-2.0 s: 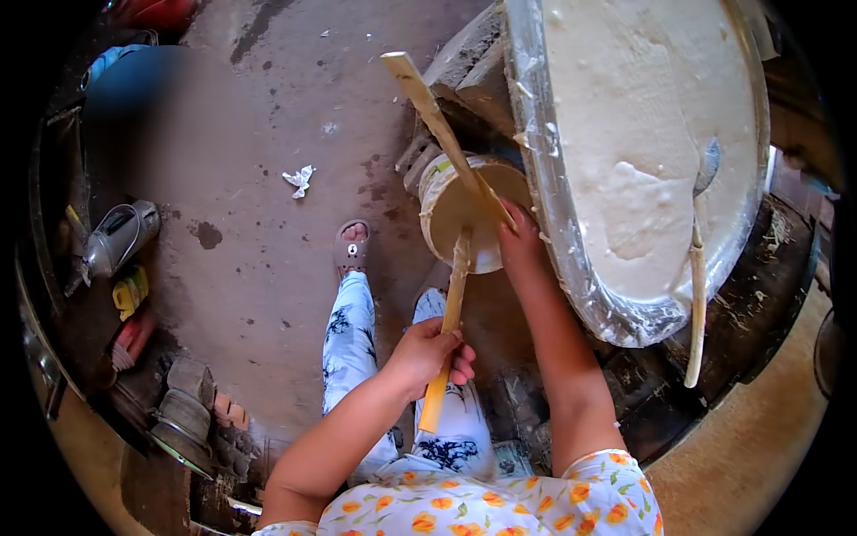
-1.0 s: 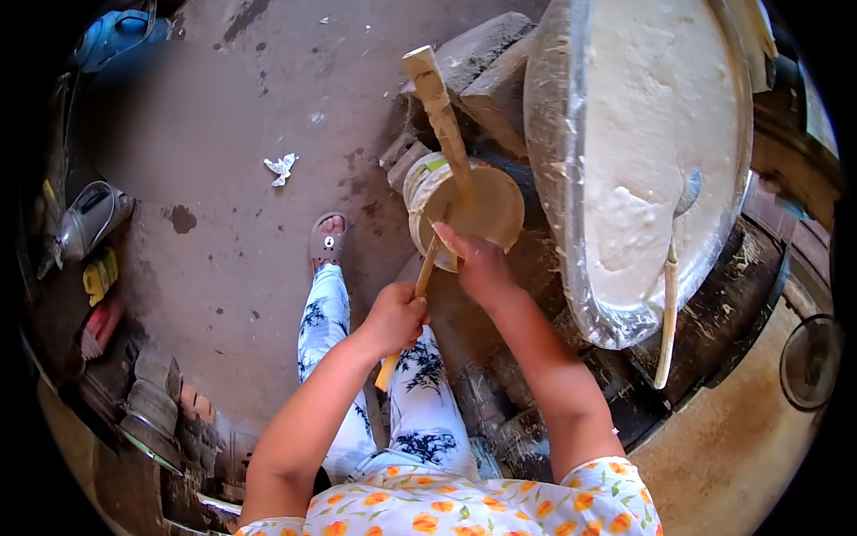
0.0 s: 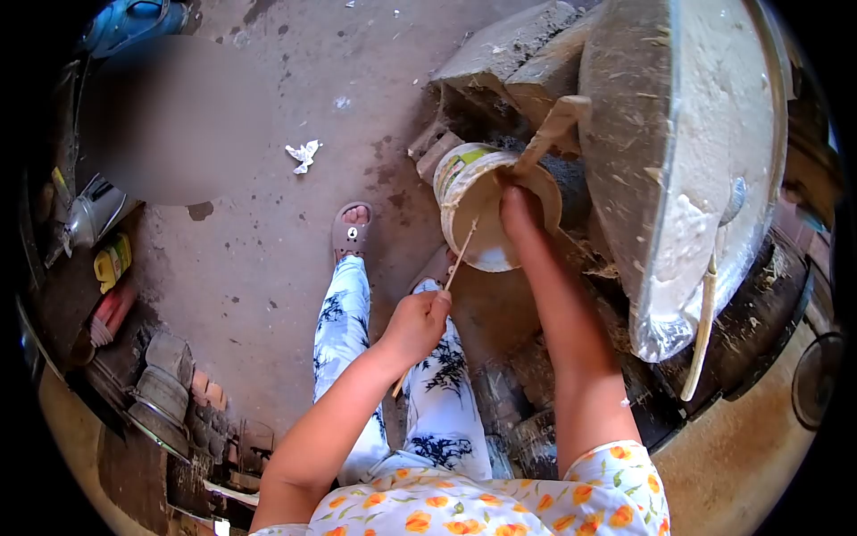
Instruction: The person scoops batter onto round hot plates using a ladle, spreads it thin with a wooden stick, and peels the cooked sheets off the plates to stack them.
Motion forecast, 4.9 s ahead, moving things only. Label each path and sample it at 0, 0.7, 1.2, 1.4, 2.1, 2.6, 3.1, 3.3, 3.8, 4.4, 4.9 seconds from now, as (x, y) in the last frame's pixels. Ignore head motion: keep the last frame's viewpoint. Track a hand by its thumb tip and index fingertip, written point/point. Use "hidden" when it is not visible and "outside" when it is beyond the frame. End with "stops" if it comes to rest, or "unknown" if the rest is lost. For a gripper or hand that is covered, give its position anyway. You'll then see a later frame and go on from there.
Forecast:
long flat yellow wooden spreading stick: (441, 301) (462, 310) (444, 298) (442, 299) (453, 301) (445, 296) (439, 319) (431, 354) (449, 468) outside (733, 498)
left hand: (448, 303)/(449, 313) (471, 304)/(475, 304) (448, 301)/(451, 306) (446, 302)/(448, 309) (464, 308)/(466, 314) (452, 293)/(463, 303) (441, 322)/(453, 332) (426, 376)/(442, 383) (436, 490)/(457, 484) outside outside/(663, 509)
right hand: (506, 193)/(498, 177) (495, 247)/(474, 226) (496, 192)/(496, 188) (501, 192)/(501, 179) (502, 214)/(493, 180) (486, 242)/(466, 213) (501, 183)/(502, 184) (513, 193)/(507, 197) (584, 289)/(592, 273) (524, 515)/(509, 506) outside

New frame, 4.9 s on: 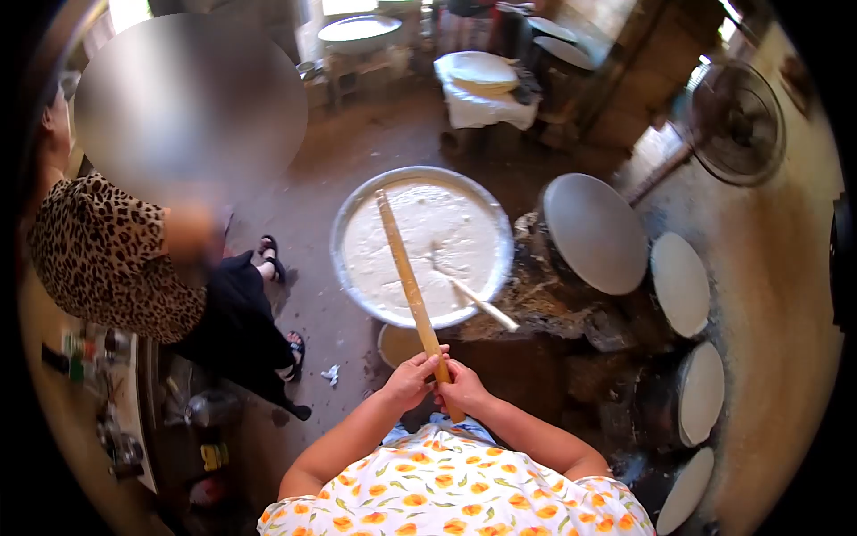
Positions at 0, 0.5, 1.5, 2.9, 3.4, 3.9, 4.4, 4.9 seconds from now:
long flat yellow wooden spreading stick: (416, 306) (548, 331) (550, 309) (559, 242) (642, 258) (641, 300) (640, 304) (637, 282)
metal ladle with wooden handle: (469, 293) (469, 293) (452, 268) (488, 228) (644, 220) (626, 231) (631, 211) (646, 173)
left hand: (435, 357)/(445, 349) (497, 325)/(492, 333) (454, 261)/(456, 264) (495, 234)/(499, 239) (642, 229)/(640, 237) (617, 242)/(622, 226) (616, 222)/(623, 207) (640, 179)/(639, 188)
right hand: (435, 385)/(430, 376) (574, 405)/(577, 384) (579, 378)/(582, 356) (606, 318)/(605, 295) (636, 344)/(650, 315) (628, 377)/(640, 352) (623, 376)/(637, 352) (623, 351)/(633, 326)

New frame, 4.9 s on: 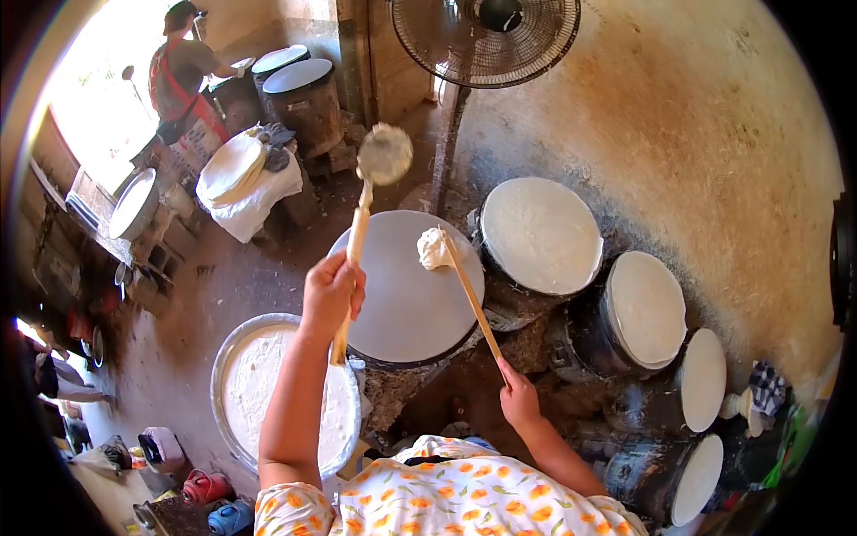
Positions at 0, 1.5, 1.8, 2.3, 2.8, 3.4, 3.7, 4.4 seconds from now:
long flat yellow wooden spreading stick: (475, 307) (379, 284) (429, 263) (427, 286) (416, 286) (392, 300) (390, 280) (410, 282)
metal ladle with wooden handle: (356, 241) (290, 343) (285, 351) (286, 350) (282, 361) (292, 377) (300, 378) (312, 389)
left hand: (353, 260)/(362, 270) (298, 371)/(306, 381) (294, 378)/(302, 384) (294, 376)/(303, 383) (290, 385)/(301, 393) (304, 401)/(314, 404) (312, 400)/(322, 403) (324, 410)/(337, 413)
right hand: (508, 387)/(500, 360) (423, 350)/(404, 323) (461, 326)/(449, 296) (466, 333)/(448, 306) (469, 321)/(446, 298) (475, 327)/(448, 312) (465, 308)/(435, 296) (492, 307)/(462, 297)

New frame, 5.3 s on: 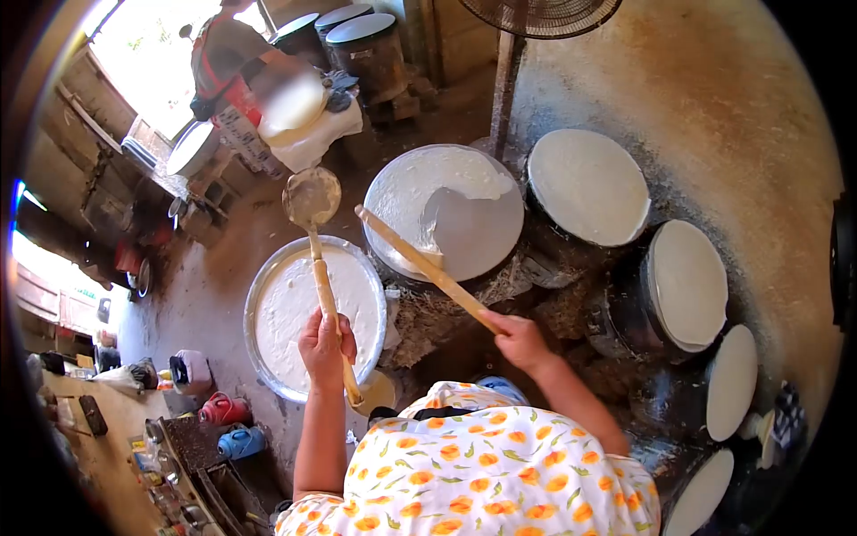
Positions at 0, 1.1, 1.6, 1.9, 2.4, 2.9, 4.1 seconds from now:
long flat yellow wooden spreading stick: (431, 272) (480, 279) (496, 251) (505, 196) (512, 200) (503, 196) (475, 192)
metal ladle with wooden handle: (324, 287) (310, 302) (339, 270) (346, 262) (299, 284) (328, 283) (354, 281)
left hand: (329, 315)/(340, 322) (326, 322)/(335, 334) (342, 301)/(351, 312) (346, 299)/(356, 310) (295, 319)/(311, 302) (324, 316)/(336, 302) (350, 313)/(360, 321)
right hand: (501, 333)/(485, 313) (508, 360)/(497, 339) (535, 325)/(521, 305) (538, 261)/(528, 243) (557, 269)/(543, 248) (540, 264)/(528, 234) (519, 255)/(502, 229)

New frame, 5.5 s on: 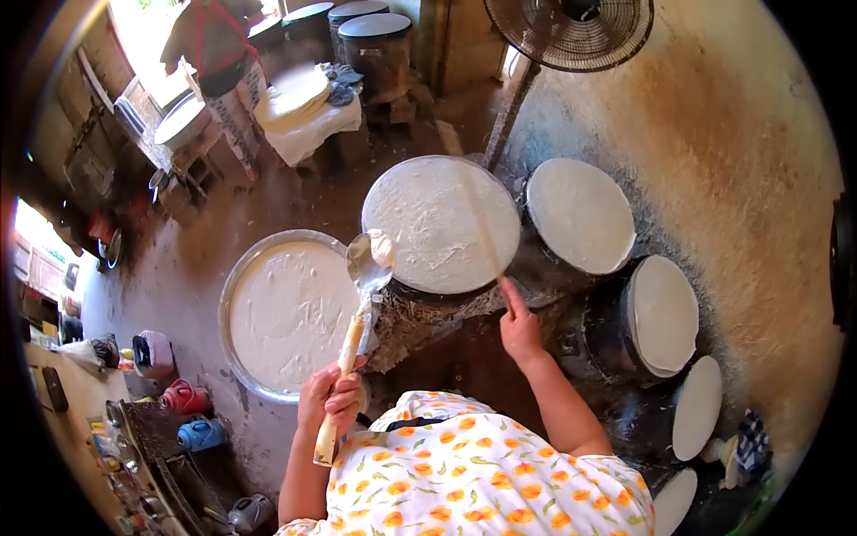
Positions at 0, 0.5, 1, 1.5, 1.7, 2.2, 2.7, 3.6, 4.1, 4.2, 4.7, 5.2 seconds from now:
long flat yellow wooden spreading stick: (479, 221) (478, 293) (548, 344) (645, 411) (651, 407) (651, 346) (652, 343) (668, 426) (631, 516) outside outside outside
metal ladle with wooden handle: (351, 346) (291, 368) (378, 383) (387, 388) stops
thin round white cooked sheet: (664, 314) (664, 314) (664, 314) (664, 314) (664, 314) (664, 314) (666, 316) (708, 303) (713, 453) (687, 513) outside outside
left hand: (332, 368)/(359, 360) (281, 376)/(297, 373) (399, 379)/(404, 384) (602, 345)/(606, 335) (634, 334)/(644, 325) (629, 332)/(641, 326) (630, 319)/(640, 313) (689, 281)/(691, 278) (706, 445)/(707, 445) (680, 507)/(682, 504) outside (583, 535)/outside
right hand: (508, 316)/(504, 284) (477, 371)/(480, 336) (536, 434)/(548, 408) (604, 472)/(628, 455) (609, 473)/(629, 454) (621, 409)/(635, 385) (623, 406)/(637, 380) (608, 472)/(635, 460) (574, 531)/(593, 529) outside outside outside

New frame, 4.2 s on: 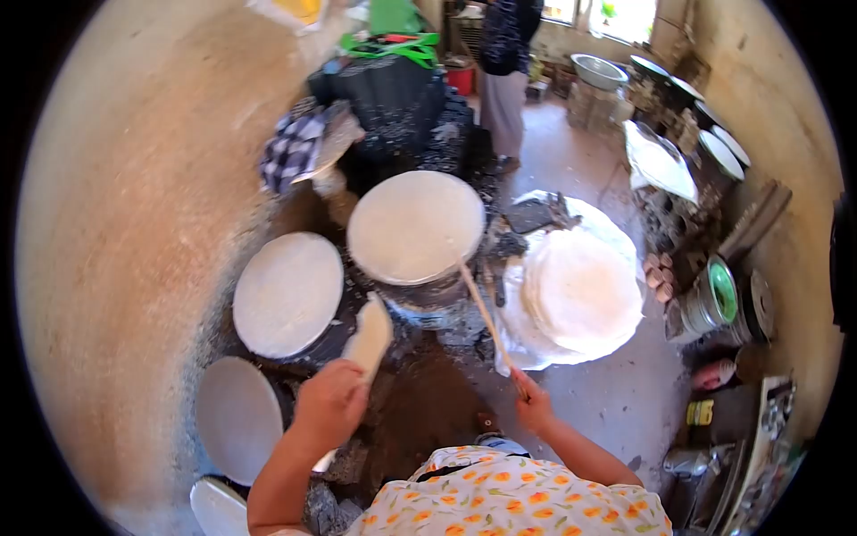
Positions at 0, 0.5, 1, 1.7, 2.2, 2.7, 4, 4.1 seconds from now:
long flat yellow wooden spreading stick: (487, 318) (669, 371) (582, 296) (326, 475) outside outside outside outside
thin round white cooked sheet: (367, 343) (599, 269) (571, 279) stops
left hand: (362, 389)/(357, 389) (544, 270)/(545, 269) (490, 331)/(493, 331) outside outside outside unknown
right hand: (520, 397)/(516, 369) (636, 427)/(652, 406) (597, 388)/(592, 366) (413, 458)/(383, 466) outside outside outside outside

